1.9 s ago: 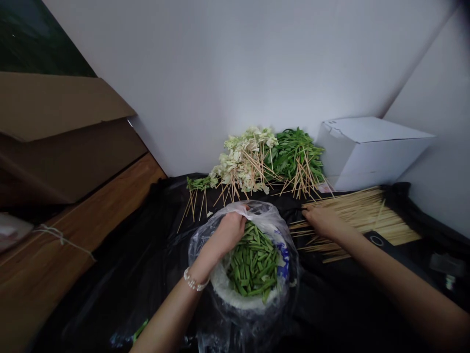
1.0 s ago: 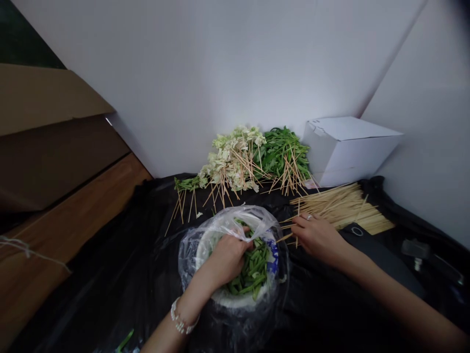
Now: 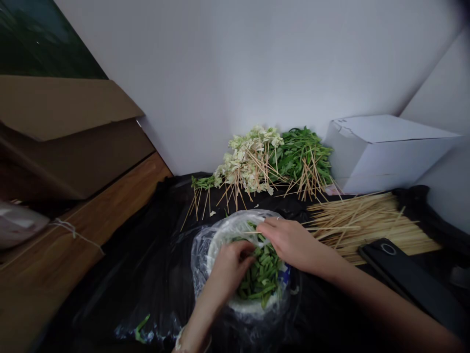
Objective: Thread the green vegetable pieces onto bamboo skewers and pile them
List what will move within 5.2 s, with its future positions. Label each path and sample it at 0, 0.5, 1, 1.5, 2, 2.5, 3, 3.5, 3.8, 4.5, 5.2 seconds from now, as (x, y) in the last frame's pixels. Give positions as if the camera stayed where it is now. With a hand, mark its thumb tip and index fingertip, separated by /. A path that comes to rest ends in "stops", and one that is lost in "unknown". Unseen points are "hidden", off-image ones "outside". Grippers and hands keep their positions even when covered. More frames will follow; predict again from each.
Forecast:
bamboo skewer: (314, 228) (313, 242) (312, 242) (315, 245) (315, 246) (321, 238) (320, 233) (317, 237) (316, 237) (316, 241) (319, 235)
green vegetable piece: hidden (238, 243) (234, 239) (240, 241) (249, 240) (255, 231) (255, 229) (249, 232) (249, 232) (246, 236) (253, 226)
green vegetable piece: hidden hidden hidden hidden hidden hidden (255, 261) (229, 232) (230, 233) (234, 236) (249, 229)
right hand: (273, 235)/(264, 238) (275, 245)/(256, 241) (274, 244)/(257, 241) (272, 248)/(256, 244) (269, 247)/(257, 242) (279, 237)/(263, 232) (279, 233)/(262, 226) (272, 239)/(257, 230) (270, 239)/(257, 231) (267, 241)/(255, 234) (270, 235)/(259, 227)

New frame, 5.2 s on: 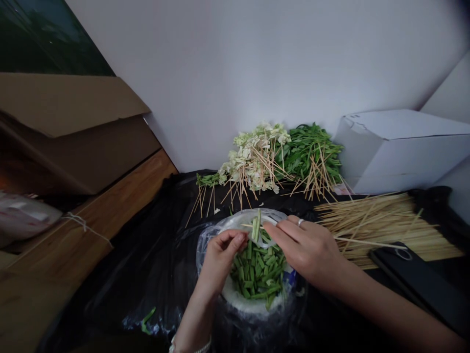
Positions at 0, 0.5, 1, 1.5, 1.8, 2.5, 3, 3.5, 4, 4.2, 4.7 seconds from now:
bamboo skewer: (329, 236) (329, 237) (326, 235) (322, 241) (322, 241) (322, 245) (324, 236) stops
green vegetable piece: (258, 226) (258, 226) (259, 225) (255, 232) (254, 233) (251, 238) (256, 229) (256, 229) (256, 229) (258, 227) (255, 230)
green vegetable piece: (254, 228) (254, 230) (255, 227) (251, 235) (250, 235) (247, 240) (253, 231) stops
green vegetable piece: hidden hidden (250, 252) (232, 231) (234, 231) (240, 238) (248, 229) stops
green vegetable piece: hidden hidden hidden hidden hidden hidden hidden hidden (250, 251) (243, 236) (235, 228)
left hand: (248, 238)/(249, 239) (250, 253)/(247, 253) (248, 260)/(250, 255) (233, 237)/(234, 231) (235, 239)/(235, 232) (239, 241)/(237, 235) (243, 243)/(244, 240) (241, 249)/(246, 247) (244, 255)/(251, 250) (241, 243)/(245, 236) (235, 233)/(238, 227)
right hand: (276, 235)/(264, 226) (275, 235)/(263, 225) (279, 233)/(265, 223) (275, 241)/(260, 230) (274, 242)/(260, 231) (270, 245)/(258, 236) (276, 237)/(262, 227) (275, 236)/(262, 226) (276, 237)/(263, 226) (278, 236)/(263, 225) (275, 238)/(261, 227)

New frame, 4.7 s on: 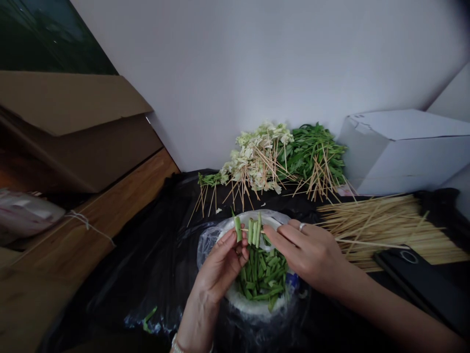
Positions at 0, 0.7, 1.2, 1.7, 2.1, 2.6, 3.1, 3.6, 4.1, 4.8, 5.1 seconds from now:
bamboo skewer: (328, 239) (327, 244) (319, 245) (318, 246) (315, 249) (317, 249) (317, 246) (323, 241) (325, 238) (319, 243) (319, 243)
green vegetable piece: (258, 230) (256, 235) (253, 232) (259, 235) (258, 241) (259, 239) (259, 237) (263, 231) (266, 228) (261, 235) (261, 235)
green vegetable piece: (238, 228) (241, 233) (239, 235) (237, 235) (236, 240) (238, 235) (246, 236) (249, 231) (251, 227) (247, 234) (247, 234)
left hand: (238, 233)/(241, 227) (242, 237)/(243, 233) (251, 243)/(251, 234) (255, 243)/(253, 234) (255, 245)/(253, 242) (238, 240)/(237, 236) (245, 241)/(246, 240) (251, 273)/(258, 259) (246, 265)/(251, 262) (232, 234)/(233, 226) (232, 236)/(234, 228)
right hand: (279, 239)/(265, 228) (275, 245)/(263, 233) (272, 244)/(261, 235) (273, 247)/(264, 237) (276, 249)/(263, 242) (276, 248)/(264, 242) (274, 247)/(263, 237) (281, 240)/(267, 230) (284, 238)/(270, 227) (279, 244)/(265, 233) (279, 244)/(265, 234)

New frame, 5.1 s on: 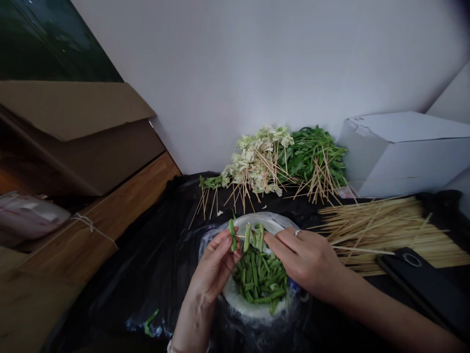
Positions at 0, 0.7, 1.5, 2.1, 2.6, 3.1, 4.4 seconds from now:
bamboo skewer: (319, 245) (320, 245) (318, 245) (253, 236) (209, 204) (205, 198) hidden
green vegetable piece: (261, 237) (260, 238) (255, 240) (216, 226) hidden hidden hidden
green vegetable piece: (258, 239) (256, 239) (251, 241) (210, 226) hidden hidden hidden
green vegetable piece: (254, 236) (252, 238) (246, 240) (206, 225) hidden hidden hidden
green vegetable piece: (248, 236) (247, 236) (242, 239) (202, 224) hidden hidden hidden
green vegetable piece: (233, 235) (242, 234) (237, 237) (198, 223) hidden hidden hidden
left hand: (233, 239)/(235, 231) (245, 245)/(244, 234) (240, 242)/(238, 238) (252, 239)/(258, 231) (214, 196)/(217, 200) (212, 194)/(209, 192) (260, 263)/(270, 260)
right hand: (279, 246)/(265, 236) (276, 248)/(264, 238) (277, 246)/(265, 243) (273, 245)/(265, 245) (284, 232)/(271, 219) (309, 200)/(304, 195) (310, 246)/(306, 248)

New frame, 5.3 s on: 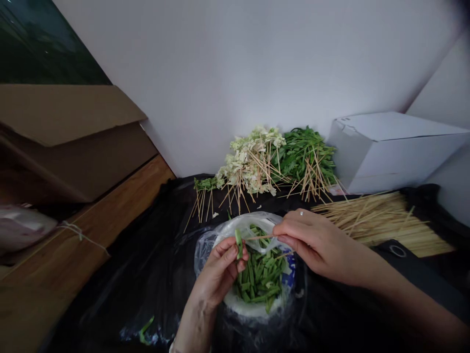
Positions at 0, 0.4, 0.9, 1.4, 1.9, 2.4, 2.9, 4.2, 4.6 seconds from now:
bamboo skewer: (305, 232) (310, 233) (311, 233) (311, 234) (315, 247) (320, 240) (321, 240) (313, 240) (310, 242)
green vegetable piece: (239, 244) (233, 234) (235, 236) (236, 236) (255, 237) (260, 236) (260, 236) stops
left hand: (240, 249)/(241, 244) (233, 242)/(234, 237) (236, 242)/(235, 237) (237, 242)/(236, 236) (257, 249)/(253, 244) (243, 267)/(256, 264) (246, 271)/(256, 260) (233, 235)/(233, 228) (232, 234)/(234, 225)
right hand: (284, 237)/(275, 242) (278, 237)/(264, 232) (277, 239)/(264, 235) (277, 240)/(264, 237) (270, 249)/(263, 251) (279, 240)/(268, 241) (279, 240)/(267, 241) (273, 242)/(262, 236) (270, 244)/(260, 239)

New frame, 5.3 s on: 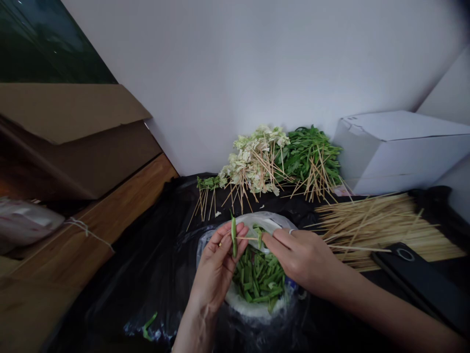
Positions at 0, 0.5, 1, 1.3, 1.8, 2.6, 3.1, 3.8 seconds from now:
bamboo skewer: (316, 244) (316, 244) (317, 244) (317, 246) (319, 246) (325, 241) (321, 242) (318, 242)
green vegetable piece: (234, 236) (235, 236) (237, 236) (240, 238) (253, 238) (258, 232) (257, 233) (256, 235)
green vegetable piece: hidden hidden hidden hidden hidden (261, 261) (241, 241) (237, 236)
left hand: (234, 234)/(233, 225) (235, 234)/(233, 225) (238, 237)/(238, 229) (242, 241)/(240, 235) (251, 245)/(252, 240) (261, 265)/(267, 262) (246, 243)/(244, 242) (239, 241)/(238, 236)

